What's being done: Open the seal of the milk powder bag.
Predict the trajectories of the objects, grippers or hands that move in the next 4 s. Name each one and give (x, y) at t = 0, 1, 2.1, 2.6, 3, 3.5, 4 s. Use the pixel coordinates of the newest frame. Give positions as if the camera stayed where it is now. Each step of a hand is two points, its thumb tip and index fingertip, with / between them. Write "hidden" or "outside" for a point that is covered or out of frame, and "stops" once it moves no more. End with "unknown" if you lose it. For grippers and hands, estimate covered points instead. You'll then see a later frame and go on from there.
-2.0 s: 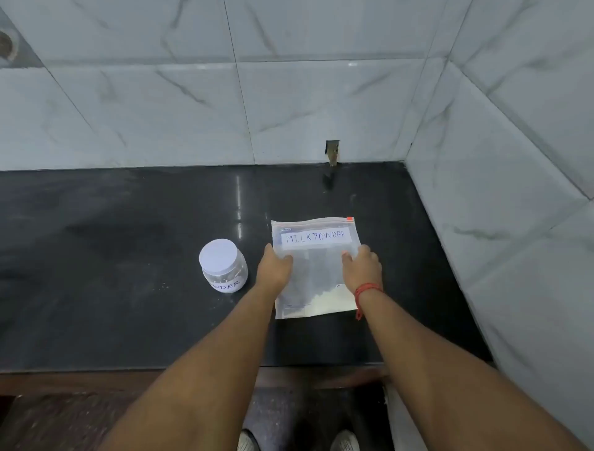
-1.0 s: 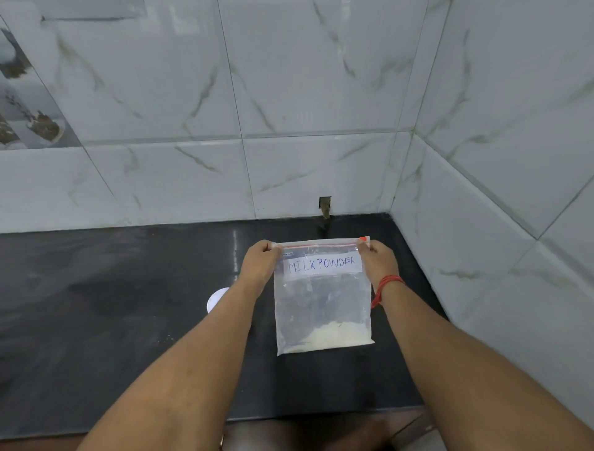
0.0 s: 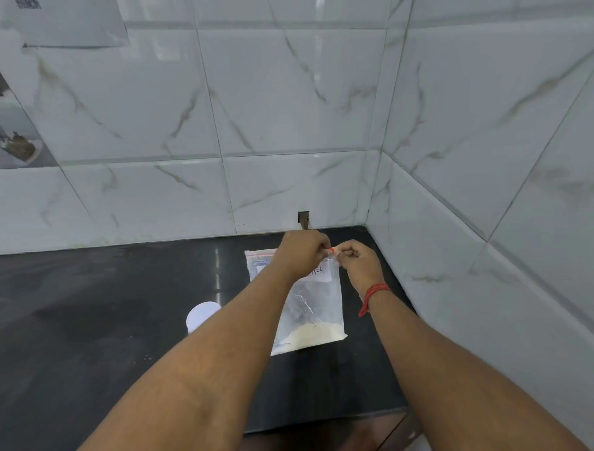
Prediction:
clear zip bag labeled milk powder: (311, 302) (297, 292) (289, 288) (279, 275) (289, 281) (297, 284) (319, 281)
left hand: (330, 246)/(327, 244) (283, 240)/(288, 243) (271, 242)/(265, 247) (257, 230)/(258, 231) (257, 237)/(266, 242) (253, 243)/(265, 243) (279, 241)/(282, 237)
right hand: (334, 254)/(333, 253) (345, 245)/(340, 245) (310, 260)/(306, 255) (314, 261)/(309, 259) (308, 235)/(309, 242) (332, 243)/(321, 243) (319, 241)/(305, 244)

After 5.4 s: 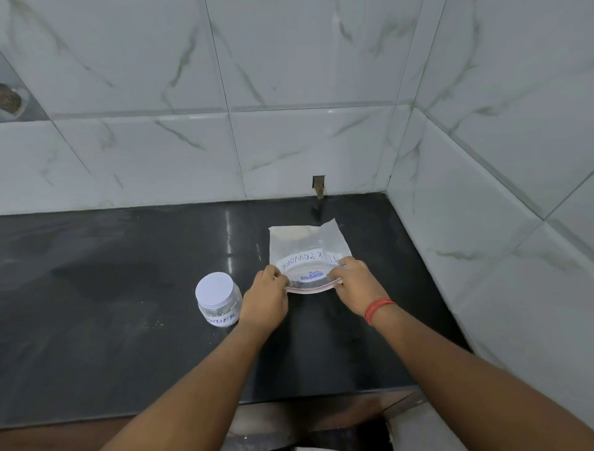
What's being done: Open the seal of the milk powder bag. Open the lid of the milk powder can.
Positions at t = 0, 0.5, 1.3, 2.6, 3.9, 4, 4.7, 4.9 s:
small clear labeled jar: (221, 307) (221, 307) (221, 307) (265, 290) (266, 279) (266, 279) stops
white round jar lid: (214, 289) (214, 289) (187, 290) (269, 276) (274, 263) (274, 264) (277, 261) (276, 257)
left hand: (280, 290)/(284, 285) (264, 285)/(266, 274) (178, 296)/(171, 280) (270, 312)/(259, 285) (270, 302)/(261, 274) (271, 301)/(262, 273) (272, 298)/(264, 267) (272, 296)/(264, 266)
right hand: (340, 285)/(330, 282) (308, 280)/(306, 270) (209, 303)/(215, 274) (264, 265)/(268, 270) (274, 259)/(272, 240) (273, 252)/(275, 238) (268, 252)/(275, 241) (271, 251)/(270, 238)

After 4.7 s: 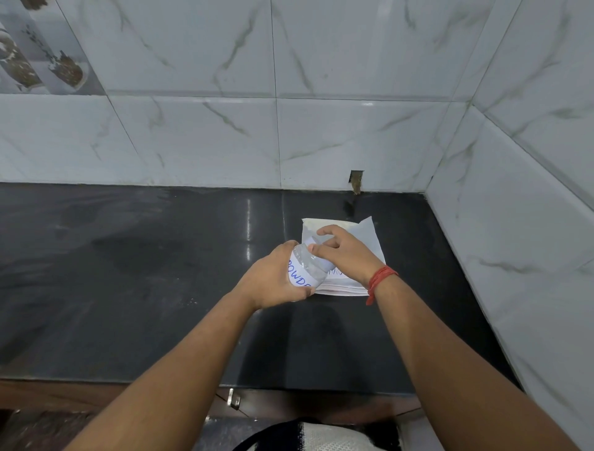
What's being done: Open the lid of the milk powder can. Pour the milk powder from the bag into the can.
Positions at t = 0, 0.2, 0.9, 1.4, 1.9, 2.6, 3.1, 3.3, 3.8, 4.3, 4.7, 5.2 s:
clear zip bag labeled milk powder: (358, 240) (358, 240) (358, 240) (358, 240) (358, 240) (358, 240) (358, 240) (341, 258) (343, 256) (345, 238) (338, 258) (342, 271)
small clear labeled jar: (306, 268) (306, 265) (243, 265) (216, 274) (212, 275) stops
white round jar lid: (321, 253) (321, 248) (292, 262) (259, 284) (254, 287) (261, 290) stops
left hand: (312, 289)/(305, 258) (311, 287)/(305, 257) (256, 284)/(238, 247) (231, 295)/(211, 259) (226, 298)/(207, 262) (240, 265)/(227, 236) (308, 288)/(304, 262) (316, 294)/(309, 271) (318, 274)/(311, 272) (314, 219)/(313, 226) (303, 213)/(312, 217) (317, 234)/(319, 234)
right hand: (311, 243)/(317, 232) (314, 243)/(313, 230) (285, 251)/(295, 245) (253, 292)/(271, 294) (248, 303)/(267, 287) (270, 277)/(281, 264) (345, 286)/(355, 275) (362, 292)/(371, 282) (385, 290)/(382, 281) (392, 231)/(390, 228) (403, 233)/(397, 222) (406, 250)/(398, 245)

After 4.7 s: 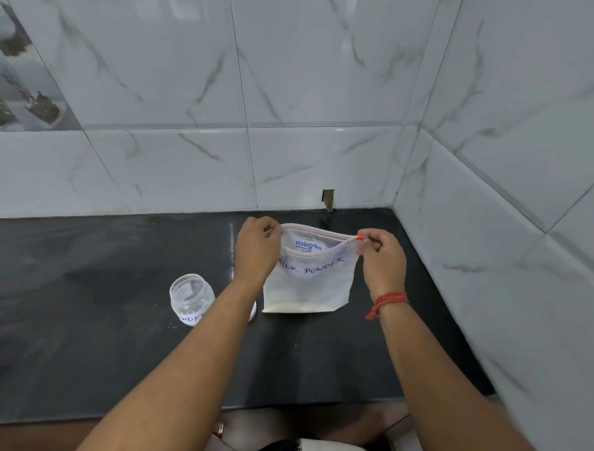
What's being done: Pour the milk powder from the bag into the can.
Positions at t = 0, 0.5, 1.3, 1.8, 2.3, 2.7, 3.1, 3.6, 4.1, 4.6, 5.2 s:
clear zip bag labeled milk powder: (311, 272) (315, 283) (322, 291) (310, 273) (286, 261) (276, 255) (276, 260) (286, 256) (302, 240) (323, 236) (321, 229)
left hand: (273, 230)/(282, 233) (287, 248)/(290, 249) (340, 256)/(341, 259) (304, 225)/(304, 232) (227, 222)/(235, 223) (209, 230)/(218, 230) (210, 234)/(218, 236) (226, 227)/(234, 231) (292, 198)/(298, 194) (303, 183)/(310, 183) (264, 221)/(271, 216)
right hand: (366, 242)/(359, 233) (369, 258)/(361, 254) (365, 270)/(362, 264) (359, 277)/(355, 287) (350, 259)/(346, 262) (338, 243)/(334, 243) (335, 241)/(332, 244) (348, 234)/(346, 238) (351, 261)/(348, 264) (350, 256)/(345, 252) (365, 237)/(349, 238)

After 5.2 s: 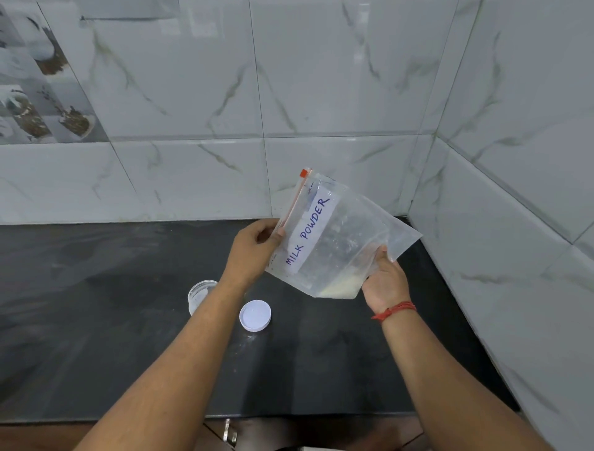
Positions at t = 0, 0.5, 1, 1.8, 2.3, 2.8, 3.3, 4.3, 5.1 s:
clear zip bag labeled milk powder: (336, 237) (347, 236) (364, 230) (354, 225) (341, 234) (332, 231) (302, 245) (260, 251) (219, 246)
left hand: (282, 229)/(288, 224) (308, 207)/(314, 209) (347, 192)/(349, 192) (303, 218)/(329, 202) (315, 231)/(328, 215) (310, 218)/(318, 215) (275, 235)/(278, 234) (208, 260)/(207, 264) (197, 280)/(195, 270)
right hand: (382, 246)/(365, 247) (378, 255)/(366, 253) (362, 271)/(342, 270) (367, 268)/(357, 263) (356, 271)/(343, 266) (360, 271)/(349, 266) (336, 270)/(329, 260) (306, 246)/(299, 245) (254, 215)/(244, 222)

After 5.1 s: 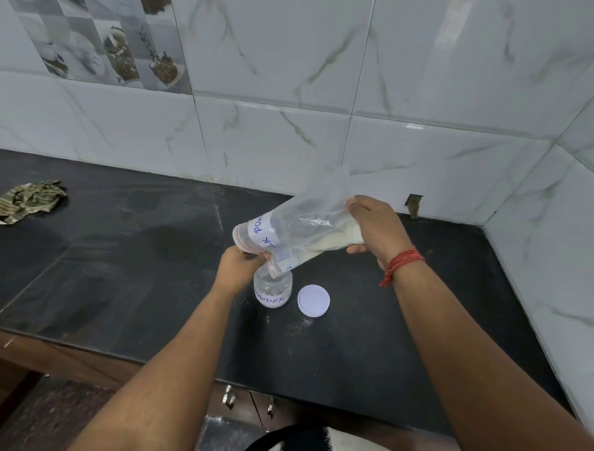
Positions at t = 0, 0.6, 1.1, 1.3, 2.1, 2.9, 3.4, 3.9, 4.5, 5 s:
clear zip bag labeled milk powder: (302, 226) (293, 226) (287, 225) stops
right hand: (352, 202)/(338, 207) (333, 194)/(321, 202) (322, 192)/(312, 203) (322, 193)/(312, 203) (336, 236)/(320, 200) (342, 214)/(331, 190) (344, 223)/(336, 184) (343, 227)/(331, 196) (335, 228)/(336, 184) (338, 228)/(327, 203)

